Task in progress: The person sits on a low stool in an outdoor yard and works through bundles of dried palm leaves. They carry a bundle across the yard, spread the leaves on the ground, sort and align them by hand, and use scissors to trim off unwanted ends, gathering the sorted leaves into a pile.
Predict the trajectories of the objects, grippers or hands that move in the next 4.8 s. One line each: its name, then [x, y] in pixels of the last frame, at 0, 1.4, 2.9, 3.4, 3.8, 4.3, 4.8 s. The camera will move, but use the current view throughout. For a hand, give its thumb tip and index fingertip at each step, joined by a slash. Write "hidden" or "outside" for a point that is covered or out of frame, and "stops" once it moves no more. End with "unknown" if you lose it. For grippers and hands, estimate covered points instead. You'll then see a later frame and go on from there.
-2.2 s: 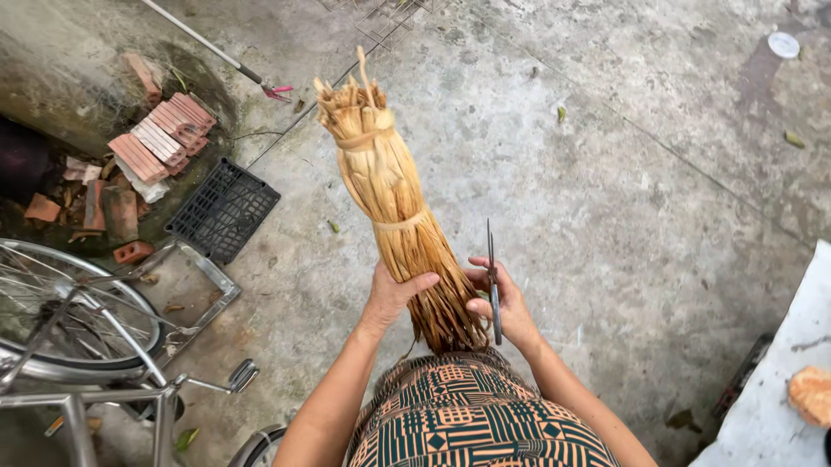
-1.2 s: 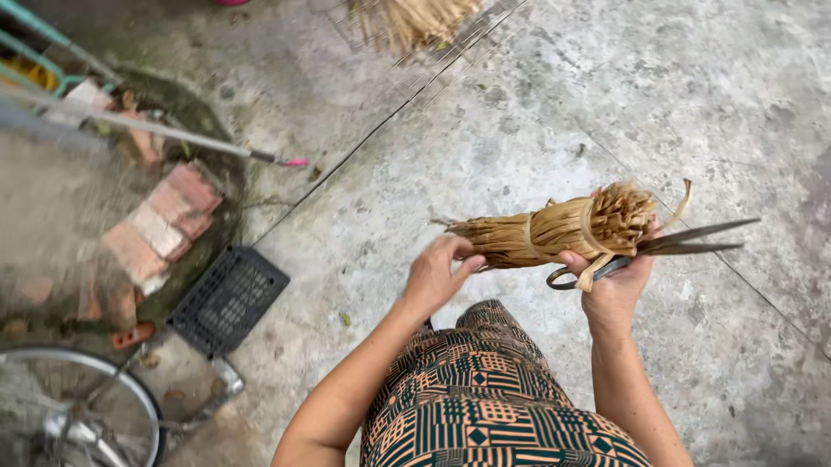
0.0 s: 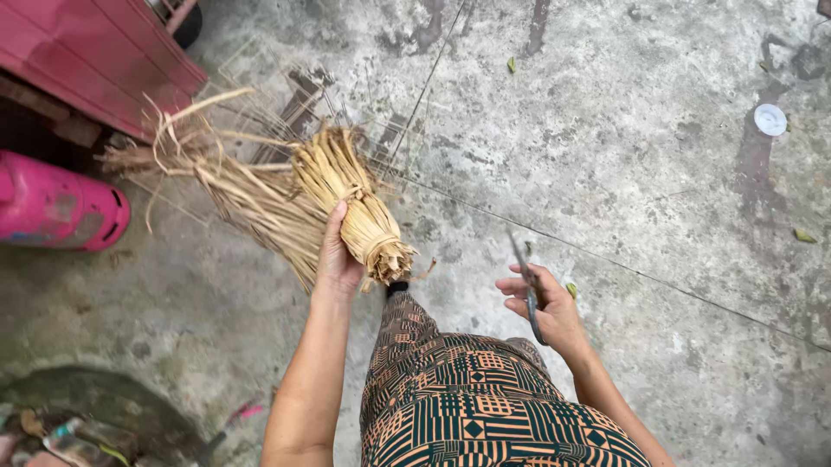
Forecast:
tied bundle of dried palm leaves: [351, 208] [292, 126] [296, 133] stops
metal scissors: [530, 288] [499, 242] [591, 252] [616, 193] [656, 127] [713, 30] outside
left hand: [341, 204]/[358, 195] [335, 143]/[314, 161] [505, 205]/[504, 202] [562, 152]/[562, 153] [574, 106]/[572, 111] [590, 36]/[584, 41] outside
right hand: [508, 302]/[513, 268] [478, 251]/[492, 232] [573, 248]/[582, 231] [600, 190]/[602, 177] [643, 125]/[643, 116] [702, 33]/[696, 30] outside

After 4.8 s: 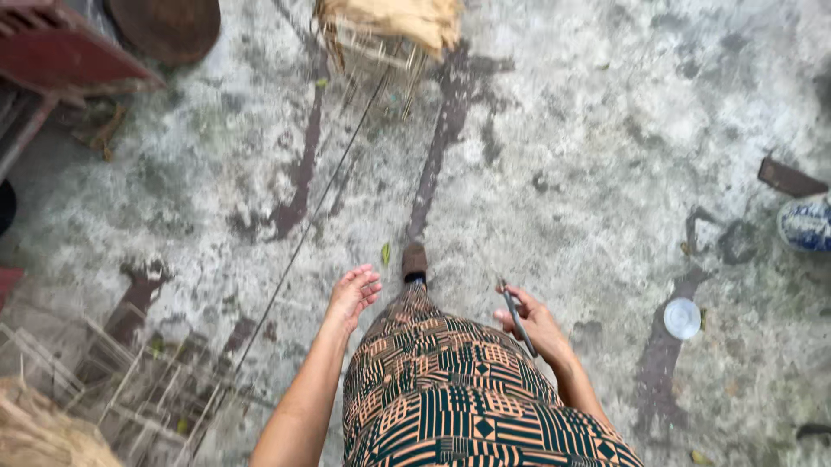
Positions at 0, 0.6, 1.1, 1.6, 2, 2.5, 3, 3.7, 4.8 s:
metal scissors: [513, 313] [551, 162] [539, 41] outside outside outside outside outside outside
bunch of loose dried palm leaves: [387, 23] [387, 23] [387, 23] [387, 23] [373, 20] [370, 14] [377, 8] outside outside
left hand: [367, 274]/[369, 268] [413, 157]/[414, 157] [423, 76]/[422, 79] [398, 21]/[391, 32] [401, 19]/[376, 48] [409, 12]/[401, 30] [411, 23]/[389, 57] [411, 28]/[407, 43] [460, 3]/[438, 15]
right hand: [498, 315]/[502, 292] [546, 170]/[547, 158] [529, 45]/[528, 41] outside outside outside outside outside outside/[428, 12]

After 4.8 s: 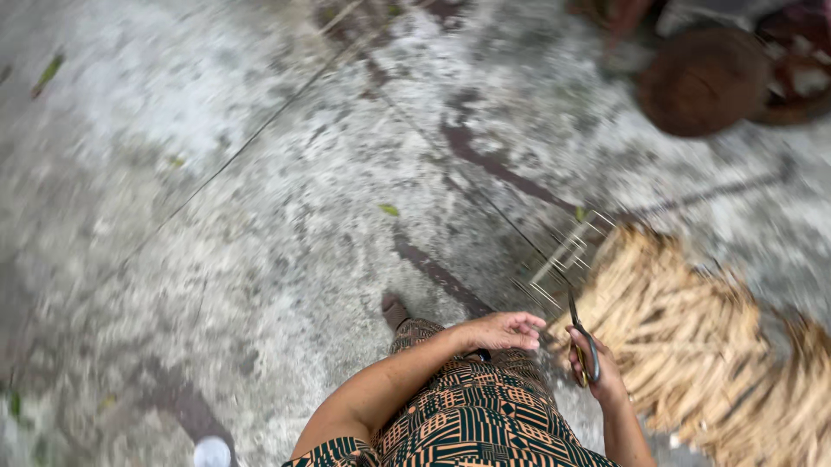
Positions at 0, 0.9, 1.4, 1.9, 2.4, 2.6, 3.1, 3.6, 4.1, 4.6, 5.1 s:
metal scissors: [579, 337] [338, 216] [233, 143] [110, 169] [36, 141] outside outside outside outside outside outside
left hand: [539, 345]/[548, 326] [286, 255]/[301, 245] [201, 214]/[216, 208] [71, 228]/[88, 224] [15, 171]/[41, 169] outside outside outside outside outside outside
right hand: [568, 322]/[559, 320] [318, 215]/[324, 218] [216, 150]/[225, 153] [94, 177]/[106, 179] [29, 152]/[36, 152] outside outside outside outside outside outside

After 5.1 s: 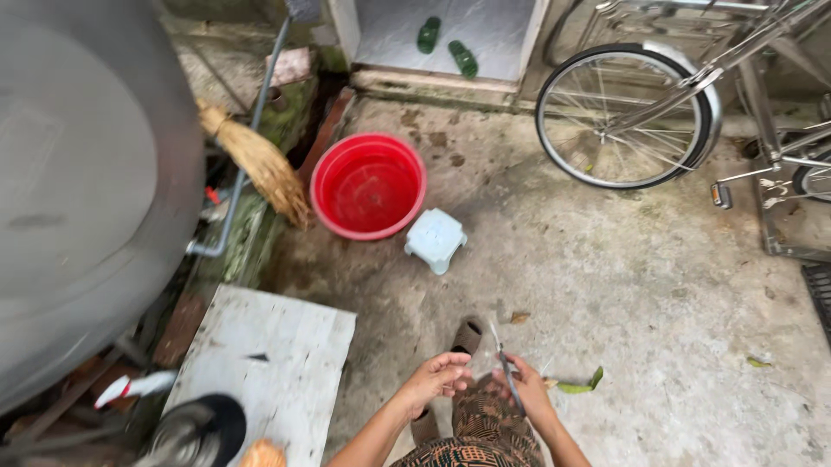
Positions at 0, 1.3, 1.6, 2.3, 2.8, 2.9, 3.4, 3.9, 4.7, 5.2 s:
metal scissors: [505, 367] [465, 349] [468, 340] [502, 299] [595, 300] [602, 316] [557, 411] outside outside outside
light blue plastic stool: [435, 239] [435, 239] [437, 247] [462, 255] [519, 278] [528, 287] [516, 338] [508, 459] outside outside
left hand: [458, 368]/[466, 360] [424, 255]/[419, 263] [420, 231]/[409, 256] [451, 233]/[443, 236] [498, 251]/[502, 251] [511, 254]/[515, 256] [528, 296]/[526, 298] [524, 421]/[542, 419] outside outside
right hand: [494, 371]/[497, 353] [460, 351]/[468, 340] [460, 338]/[469, 334] [481, 294]/[486, 296] [567, 284]/[561, 286] [587, 301]/[578, 300] [564, 387]/[559, 391] outside outside outside

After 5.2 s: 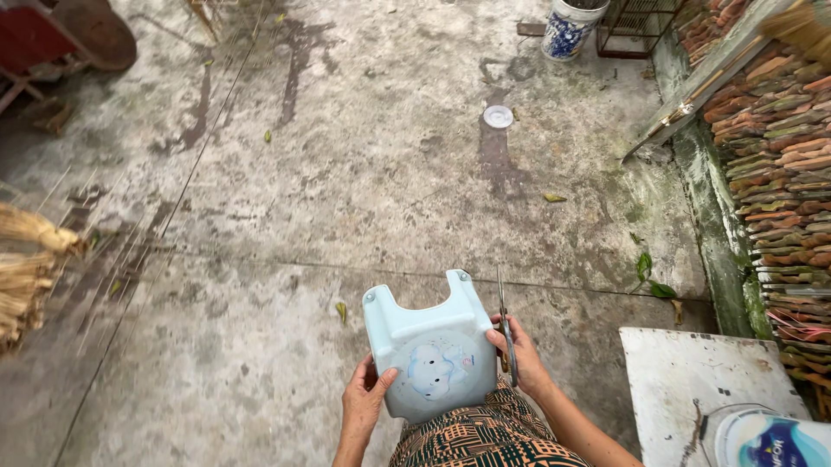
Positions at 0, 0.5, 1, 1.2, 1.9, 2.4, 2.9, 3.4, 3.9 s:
metal scissors: [505, 330] [488, 209] [435, 140] [422, 104] [418, 14] outside outside outside outside
light blue plastic stool: [432, 352] [423, 216] [379, 141] [362, 102] [366, 2] outside outside outside outside
left hand: [392, 369]/[375, 352] [390, 240]/[375, 231] [347, 169]/[337, 169] [333, 124]/[324, 124] [346, 26]/[326, 28] outside/[306, 8] outside outside outside
right hand: [491, 331]/[491, 322] [473, 198]/[473, 195] [420, 126]/[422, 129] [406, 89]/[408, 94] outside/[407, 3] outside outside outside outside

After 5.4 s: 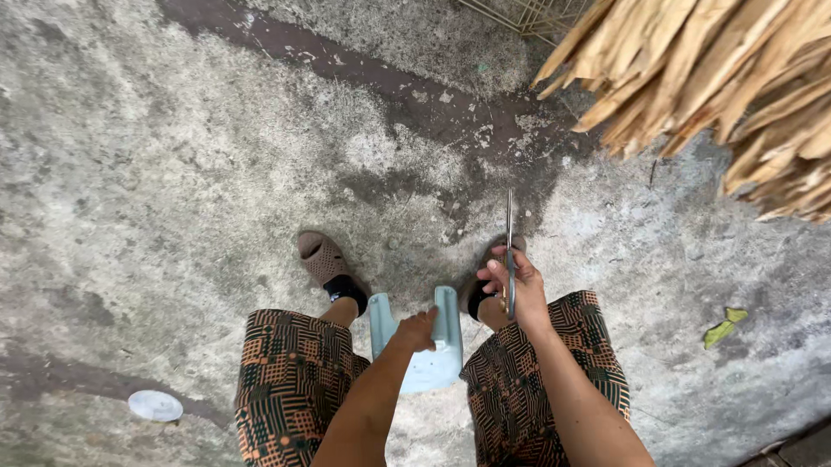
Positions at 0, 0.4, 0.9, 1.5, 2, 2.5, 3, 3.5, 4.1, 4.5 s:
metal scissors: [509, 259] [515, 210] [494, 176] [523, 161] [522, 176] stops
light blue plastic stool: [415, 348] [419, 336] [423, 294] [423, 294] [423, 294] [423, 294] hidden hidden hidden hidden
bunch of loose dried palm leaves: [636, 58] [636, 58] [636, 58] [636, 58] [636, 58] [636, 58] outside outside outside outside
left hand: [438, 352]/[439, 303] [441, 338]/[444, 292] [464, 213]/[462, 196] [373, 134]/[368, 103] [342, 181]/[343, 157] [326, 182]/[329, 161] [323, 140]/[326, 117] [319, 132]/[321, 109] [314, 131]/[315, 107] [320, 123]/[321, 99]
right hand: [485, 255]/[487, 244] [495, 222]/[497, 202] [472, 179]/[498, 143] [519, 160]/[534, 138] [493, 139]/[500, 115] [657, 26]/outside outside outside outside outside

